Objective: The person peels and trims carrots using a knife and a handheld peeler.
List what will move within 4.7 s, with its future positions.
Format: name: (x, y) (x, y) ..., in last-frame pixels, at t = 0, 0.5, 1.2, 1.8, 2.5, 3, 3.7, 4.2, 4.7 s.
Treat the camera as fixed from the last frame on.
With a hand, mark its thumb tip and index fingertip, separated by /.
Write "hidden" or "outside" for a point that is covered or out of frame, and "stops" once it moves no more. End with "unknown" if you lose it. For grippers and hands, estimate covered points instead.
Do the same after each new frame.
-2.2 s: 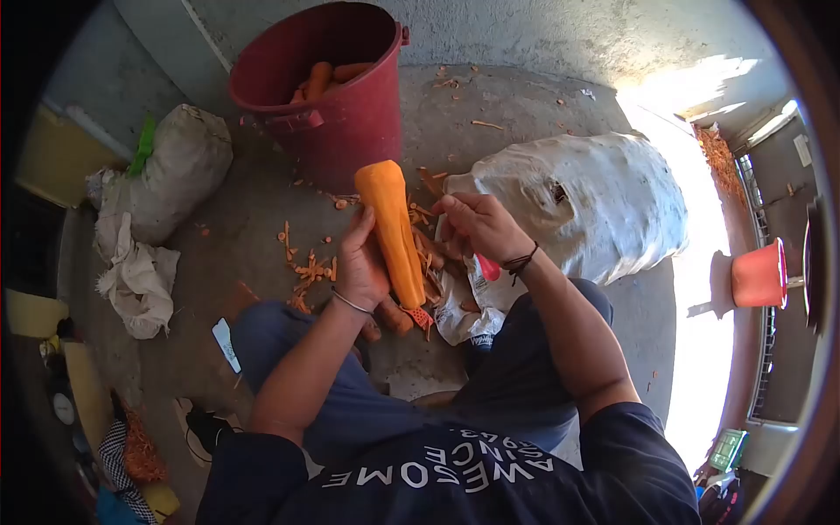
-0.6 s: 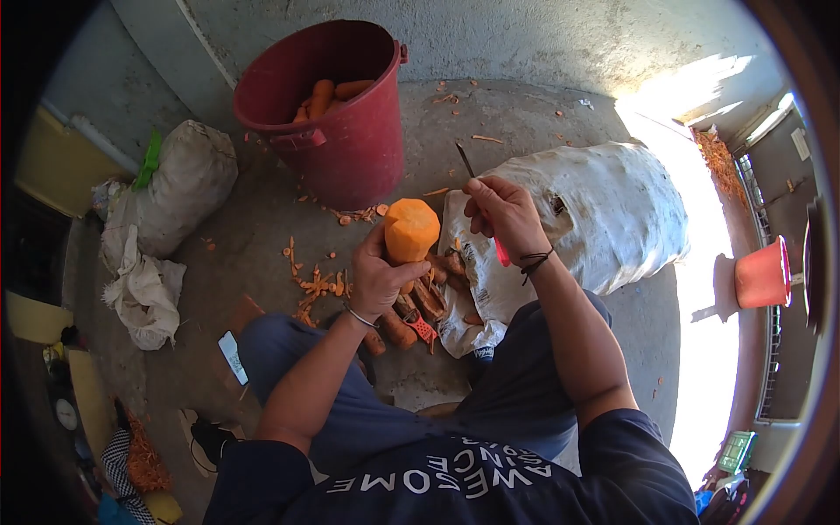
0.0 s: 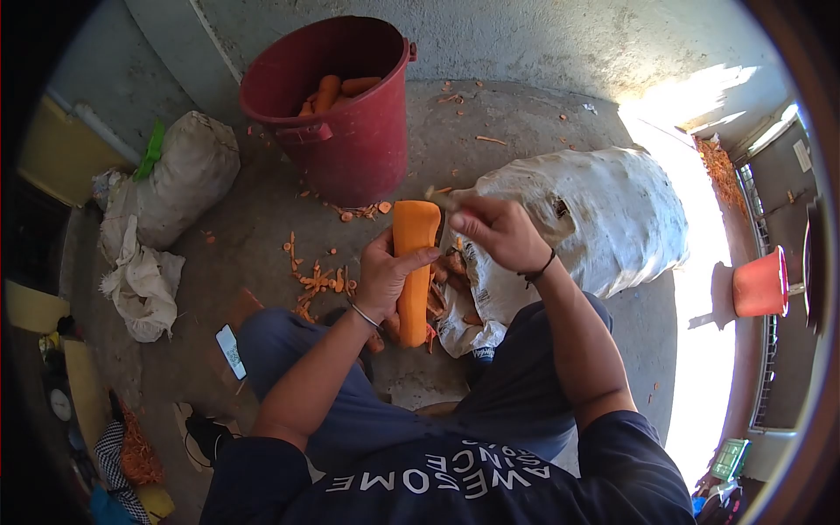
large peeled carrot: (415, 269) (420, 280) (421, 271) (420, 266) (436, 262) (430, 258) (435, 261) stops
red-handled knife: (466, 210) (468, 232) (486, 212) (493, 206) (484, 213) (485, 203) (498, 204) (479, 220) (492, 218)
left hand: (436, 250)/(426, 230) (442, 267)/(437, 241) (405, 228)/(431, 233) (397, 230)/(413, 212) (440, 262)/(417, 212) (442, 256)/(431, 219) (442, 258)/(436, 224) (435, 257)/(439, 231) (442, 266)/(444, 230)
right hand: (458, 211)/(460, 209) (449, 241)/(462, 234) (472, 190)/(478, 220) (477, 192)/(474, 199) (454, 218)/(453, 205) (453, 216)/(476, 192) (481, 200)/(500, 206) (462, 228)/(478, 225) (481, 220)/(491, 222)

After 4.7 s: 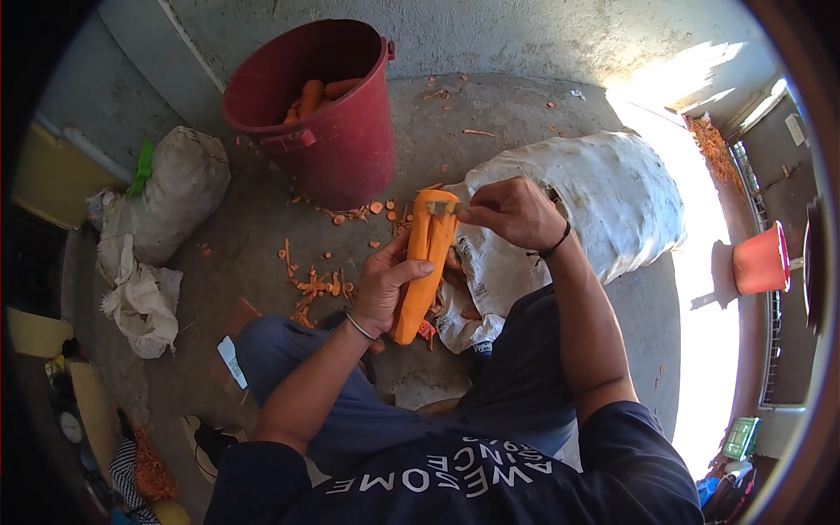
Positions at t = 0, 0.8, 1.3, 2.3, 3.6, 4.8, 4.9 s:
large peeled carrot: (424, 264) (427, 267) (427, 274) (409, 250) (385, 244) (392, 251) (390, 252)
red-handled knife: (478, 211) (485, 214) (493, 194) (464, 212) (424, 246) (423, 238) (421, 237)
left hand: (429, 264)/(430, 227) (430, 271)/(434, 231) (432, 278)/(436, 242) (394, 228)/(407, 214) (342, 217)/(368, 198) stops
right hand: (465, 214)/(477, 215) (471, 223)/(487, 219) (466, 207)/(488, 201) (450, 194)/(451, 208) (409, 240)/(411, 228) (406, 238)/(415, 233) (406, 237)/(417, 235)

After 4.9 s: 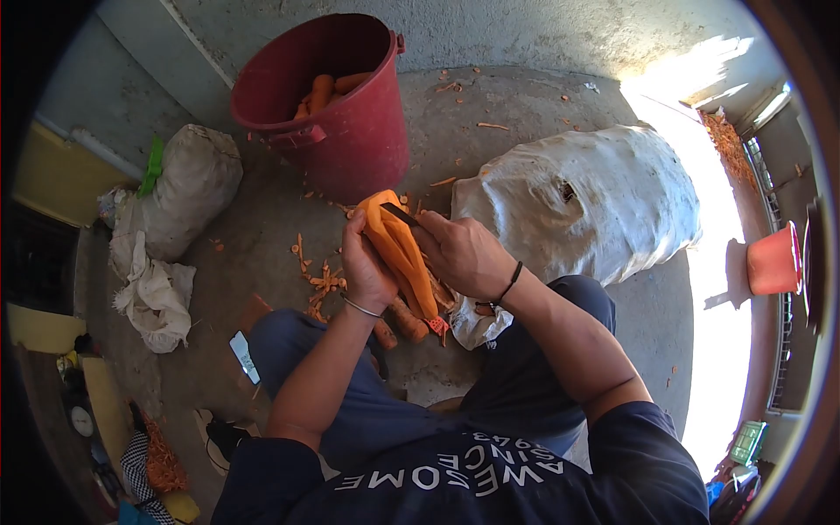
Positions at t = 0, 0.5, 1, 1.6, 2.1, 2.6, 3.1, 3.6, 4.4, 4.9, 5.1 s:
large peeled carrot: (400, 251) (400, 253) (397, 252) (392, 251) (388, 249) (395, 256) (386, 250) (371, 245) (378, 249) (362, 236) (363, 235)
red-handled knife: (432, 236) (442, 234) (436, 249) (429, 243) (421, 246) (420, 250) (410, 235) (401, 252) (413, 250) (395, 252) (380, 255)
left hand: (353, 211)/(381, 196) (361, 214)/(386, 206) (359, 216)/(384, 205) (351, 215)/(375, 205) (348, 223)/(370, 205) (345, 223)/(374, 206) (330, 195)/(358, 191) (307, 216)/(346, 204) (309, 201)/(344, 193) (298, 211)/(327, 196) (302, 213)/(332, 199)
right hand: (416, 236)/(427, 234) (427, 236)/(443, 234) (419, 245)/(433, 248) (414, 241)/(426, 242) (410, 252)/(421, 255) (402, 247)/(420, 250) (405, 243)/(417, 238) (395, 266)/(399, 254) (401, 250)/(411, 243) (385, 261)/(384, 240) (383, 274)/(372, 243)

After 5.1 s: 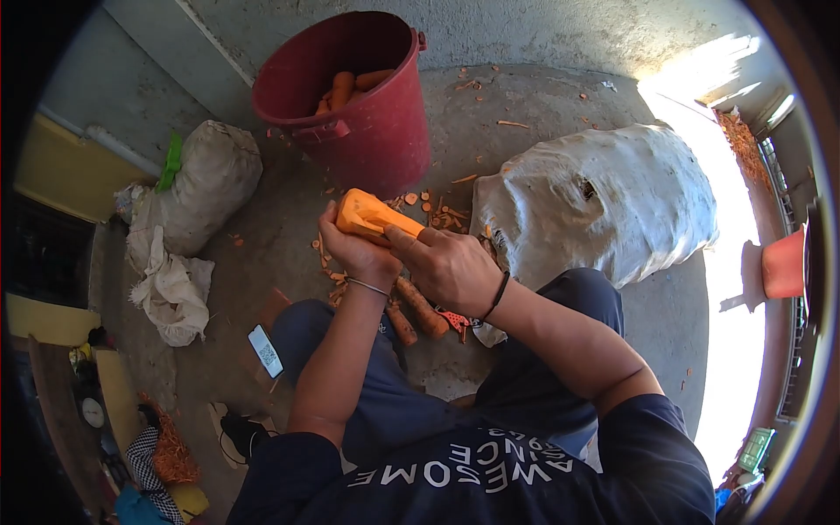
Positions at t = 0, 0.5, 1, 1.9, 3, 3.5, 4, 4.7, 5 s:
large peeled carrot: (390, 228) (393, 228) (390, 227) (387, 225) (374, 226) (371, 225) (365, 226) (353, 229) (353, 230)
left hand: (329, 206)/(359, 192) (332, 205)/(357, 194) (329, 203)/(350, 191) (325, 204)/(344, 190) (312, 206)/(330, 187) (311, 205)/(326, 187) (306, 206)/(322, 188) (297, 206)/(311, 191) (297, 203)/(310, 192)
right hand: (411, 267)/(401, 236) (413, 266)/(394, 223) (407, 266)/(393, 227) (389, 263)/(384, 233) (397, 262)/(390, 237) (399, 263)/(394, 238) (407, 260)/(401, 236) (401, 265)/(395, 241) (399, 265)/(395, 242)

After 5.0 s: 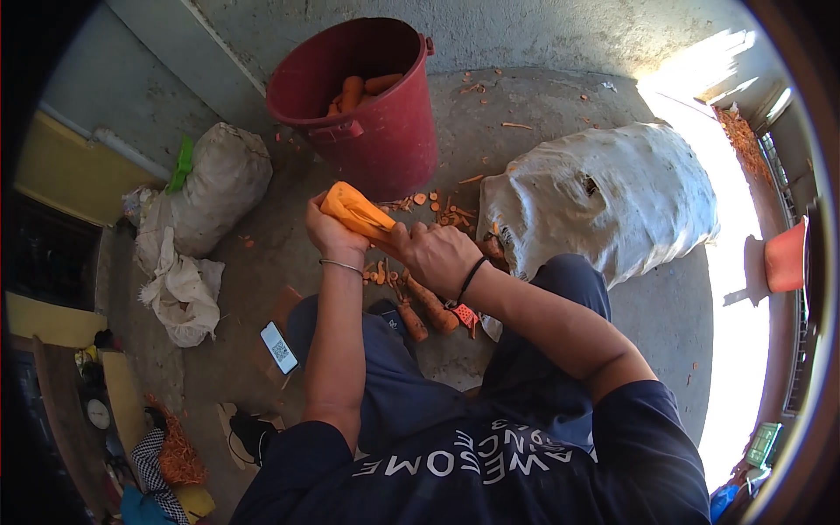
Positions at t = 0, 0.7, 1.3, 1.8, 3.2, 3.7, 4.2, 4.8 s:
large peeled carrot: (370, 222) (372, 220) (348, 211) (382, 225) (397, 227) (400, 229) stops
red-handled knife: (412, 245) (412, 246) (426, 242) (424, 202) (417, 205) stops
left hand: (316, 196)/(329, 186) (318, 194)/(332, 185) (286, 192)/(298, 181) (328, 182)/(344, 175) (356, 175)/(370, 173) (362, 179)/(377, 176) stops
right hand: (415, 252)/(411, 231) (414, 255)/(411, 233) (427, 248)/(418, 230) (414, 200)/(418, 203) (404, 200)/(411, 200) (403, 200)/(411, 203) (397, 199)/(411, 205) (400, 206)/(413, 208)

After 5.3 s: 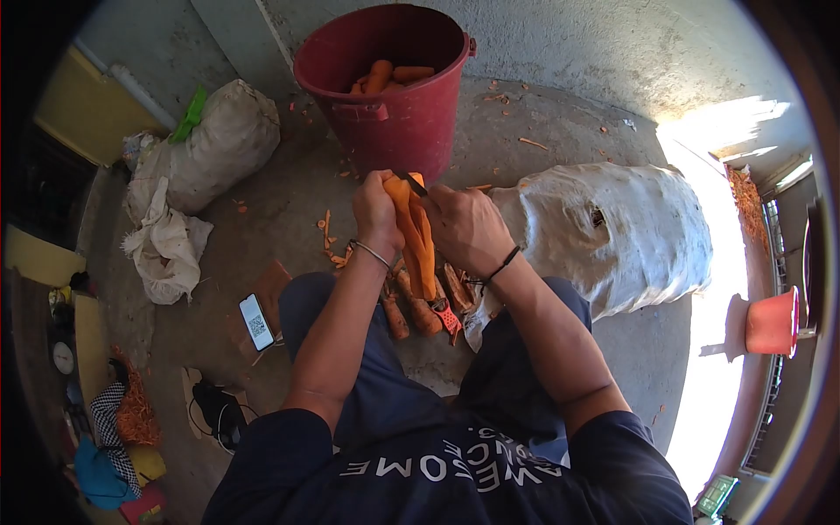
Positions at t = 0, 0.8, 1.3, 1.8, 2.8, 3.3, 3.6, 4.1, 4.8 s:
large peeled carrot: (415, 232) (415, 234) (406, 217) (407, 216) (427, 243) (431, 250) (436, 250) (438, 239) (435, 232)
red-handled knife: (438, 207) (435, 209) (434, 215) (446, 215) (452, 190) (457, 193) (466, 172) (458, 178) (454, 176)
left hand: (382, 169)/(395, 172) (380, 171)/(392, 173) (363, 161)/(380, 158) (374, 159)/(391, 157) (421, 175)/(434, 179) (417, 181)/(432, 185) (418, 180)/(436, 184) (410, 175)/(429, 175) (401, 174)/(422, 174)
right hand: (427, 203)/(438, 210) (422, 203)/(437, 211) (418, 207)/(432, 213) (431, 204)/(441, 211) (447, 211)/(450, 182) (449, 208)/(454, 190) (449, 193)/(459, 174) (443, 202)/(457, 177) (438, 196)/(451, 170)

